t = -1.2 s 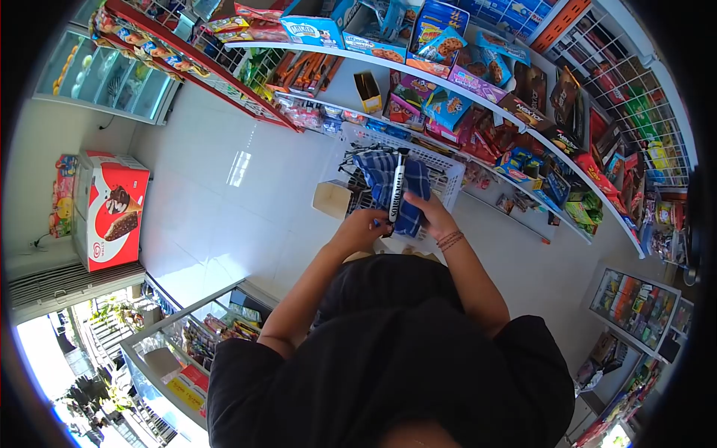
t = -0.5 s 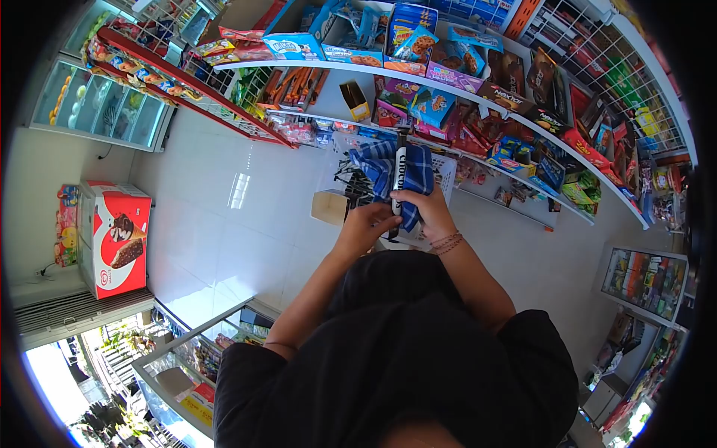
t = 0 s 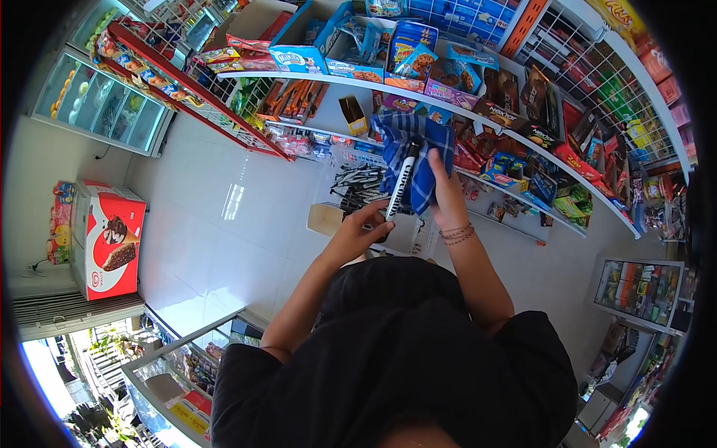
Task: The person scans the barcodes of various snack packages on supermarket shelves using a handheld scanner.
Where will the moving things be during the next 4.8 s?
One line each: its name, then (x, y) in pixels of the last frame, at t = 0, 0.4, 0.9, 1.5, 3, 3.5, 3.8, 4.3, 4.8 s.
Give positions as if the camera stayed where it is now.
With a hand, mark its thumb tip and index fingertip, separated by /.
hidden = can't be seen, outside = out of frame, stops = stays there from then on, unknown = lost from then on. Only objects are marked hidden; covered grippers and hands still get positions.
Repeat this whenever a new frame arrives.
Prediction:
black and white Chocolatos wafer stick pack: (401, 184) (407, 165) (420, 168) (413, 159) (396, 159) (407, 157) (400, 157) (406, 139) (413, 152)
blue plaid cloth: (417, 157) (478, 143) (459, 133) (442, 138) (435, 219) (419, 178) (436, 217) (405, 204) (432, 211)
left hand: (391, 227)/(391, 208) (396, 208)/(396, 188) (403, 207)/(408, 185) (399, 196)/(405, 176) (381, 188)/(385, 179) (390, 191)/(397, 180) (387, 184)/(393, 174) (386, 177)/(393, 163) (395, 189)/(403, 175)
right hand: (428, 157)/(424, 148) (485, 157)/(496, 146) (461, 150)/(462, 130) (443, 150)/(447, 129) (444, 201)/(442, 179) (425, 190)/(424, 167) (448, 206)/(448, 184) (425, 191)/(423, 174) (442, 201)/(445, 177)

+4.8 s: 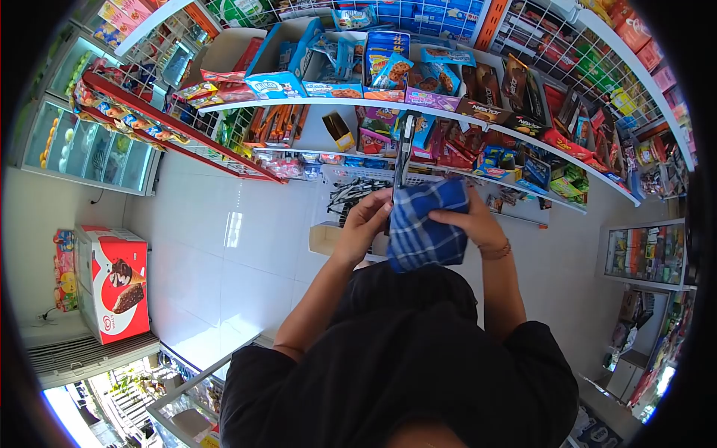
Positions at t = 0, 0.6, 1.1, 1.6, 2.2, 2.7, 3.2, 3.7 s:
black and white Chocolatos wafer stick pack: (401, 168) (393, 170) (405, 167) (413, 180) (414, 165) (413, 166) (392, 155) (428, 57)
blue plaid cloth: (428, 225) (418, 204) (476, 165) (466, 169) (430, 238) (477, 232) (465, 229) (495, 174)
left hand: (388, 207)/(395, 192) (387, 204)/(391, 190) (392, 209)/(392, 191) (391, 211)/(392, 191) (383, 194)/(388, 180) (371, 178)/(385, 160) (341, 154)/(357, 142) (326, 18)/(372, 23)
right hand: (436, 214)/(437, 188) (432, 212)/(429, 192) (486, 168)/(495, 152) (471, 176)/(484, 159) (441, 237)/(430, 216) (486, 179)/(480, 142) (475, 195)/(474, 141) (551, 130)/(549, 94)

